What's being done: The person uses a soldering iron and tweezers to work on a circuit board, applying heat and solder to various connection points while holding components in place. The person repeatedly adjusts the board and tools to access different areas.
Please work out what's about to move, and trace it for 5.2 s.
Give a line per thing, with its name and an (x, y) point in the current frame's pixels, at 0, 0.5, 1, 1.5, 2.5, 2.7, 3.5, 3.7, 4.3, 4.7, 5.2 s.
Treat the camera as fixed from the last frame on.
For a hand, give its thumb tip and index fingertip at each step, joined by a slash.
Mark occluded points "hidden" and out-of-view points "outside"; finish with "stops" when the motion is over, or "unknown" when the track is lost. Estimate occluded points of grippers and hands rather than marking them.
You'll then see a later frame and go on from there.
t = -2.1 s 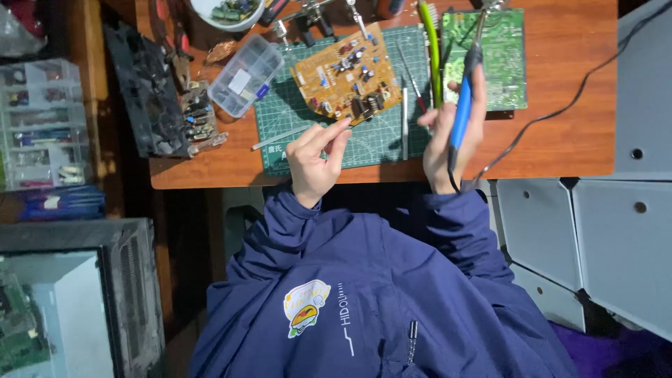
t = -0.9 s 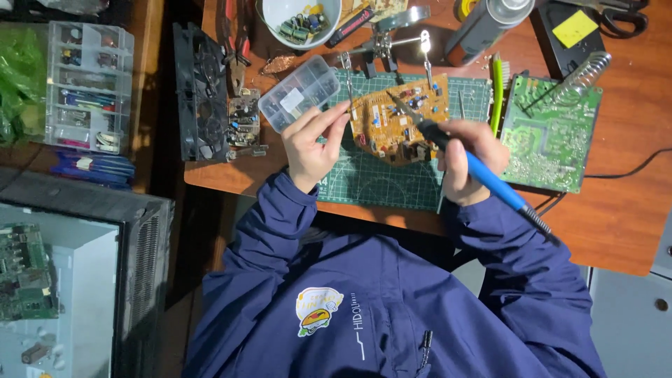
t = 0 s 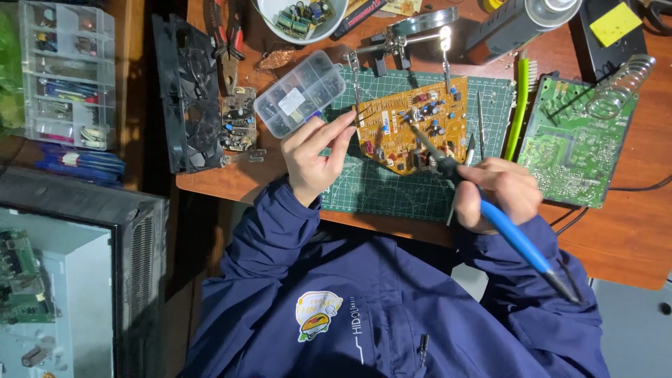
blue soldering iron: (487, 211) (509, 200) (479, 193) (475, 197) (469, 193) stops
left hand: (350, 126)/(355, 114) (355, 131)/(355, 117) (356, 128)/(359, 116) (358, 128)/(365, 114) stops
right hand: (465, 180)/(460, 169) (487, 163)/(491, 169) (462, 170)/(459, 156) (456, 178)/(454, 166) (450, 168)/(446, 162) stops

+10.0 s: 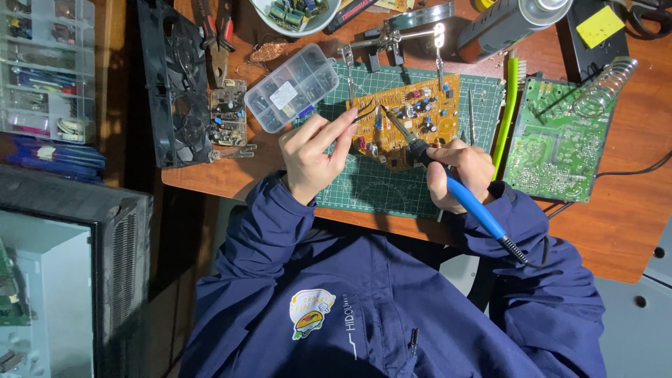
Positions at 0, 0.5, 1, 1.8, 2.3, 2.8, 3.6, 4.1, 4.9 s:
blue soldering iron: (454, 185) (456, 186) (454, 186) (457, 186) (454, 184) (499, 207) (501, 242) (500, 235) (514, 179)
black curved tweezers: (357, 113) (357, 114) (357, 114) (357, 114) (357, 113) (365, 125) (399, 180) (404, 177) hidden
left hand: (350, 123)/(357, 111) (351, 124)/(356, 112) (351, 124)/(356, 112) (351, 125)/(356, 113) (351, 124)/(354, 113) (358, 136)/(366, 124) (391, 191)/(392, 183) (383, 184)/(403, 175) (363, 160)/(377, 152)
right hand: (436, 164)/(431, 157) (439, 164)/(433, 156) (438, 164)/(433, 156) (438, 164)/(432, 155) (435, 164)/(429, 153) (486, 188)/(474, 169) (480, 229)/(457, 210) (476, 221)/(452, 200) (495, 168)/(478, 148)

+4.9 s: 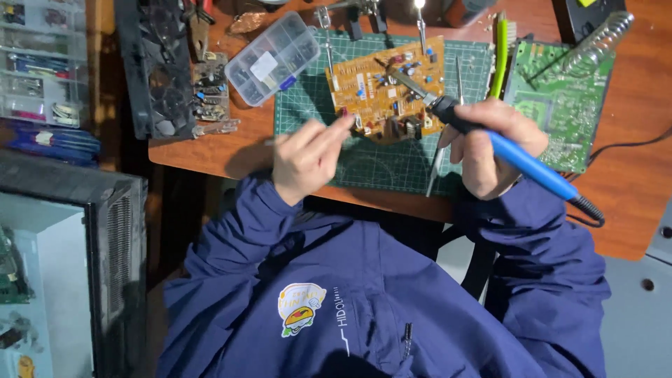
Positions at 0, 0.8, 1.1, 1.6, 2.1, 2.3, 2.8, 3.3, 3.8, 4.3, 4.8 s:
blue soldering iron: (491, 139) (459, 133) (462, 134) (465, 136) (460, 139) (457, 140) stops
left hand: (342, 130)/(355, 120) (321, 81)/(330, 67) (321, 82)/(332, 66) stops
right hand: (472, 126)/(455, 109) (424, 118)/(431, 99) (431, 125)/(435, 105) (434, 121)/(439, 103) (433, 127)/(435, 109) (427, 127)/(431, 107) (420, 124)/(427, 109) stops

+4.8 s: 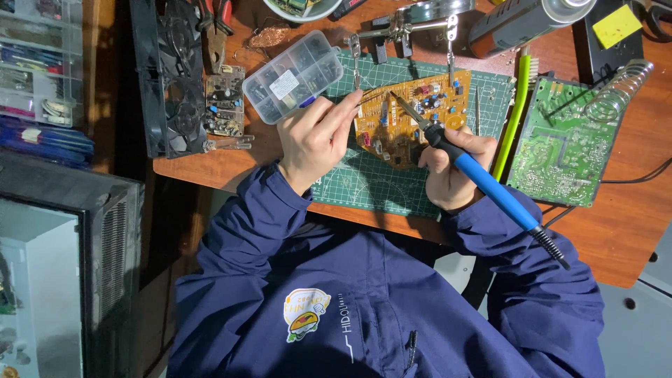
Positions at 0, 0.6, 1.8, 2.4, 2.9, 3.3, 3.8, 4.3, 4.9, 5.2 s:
blue soldering iron: (476, 172) (474, 171) (471, 174) (474, 174) (474, 172) (474, 172) (460, 178) stops
right hand: (443, 152)/(448, 134) (443, 151)/(447, 135) (436, 154)/(443, 135) (443, 151)/(447, 133) (442, 151)/(447, 134) (442, 152)/(447, 132) (430, 159)/(439, 141) stops

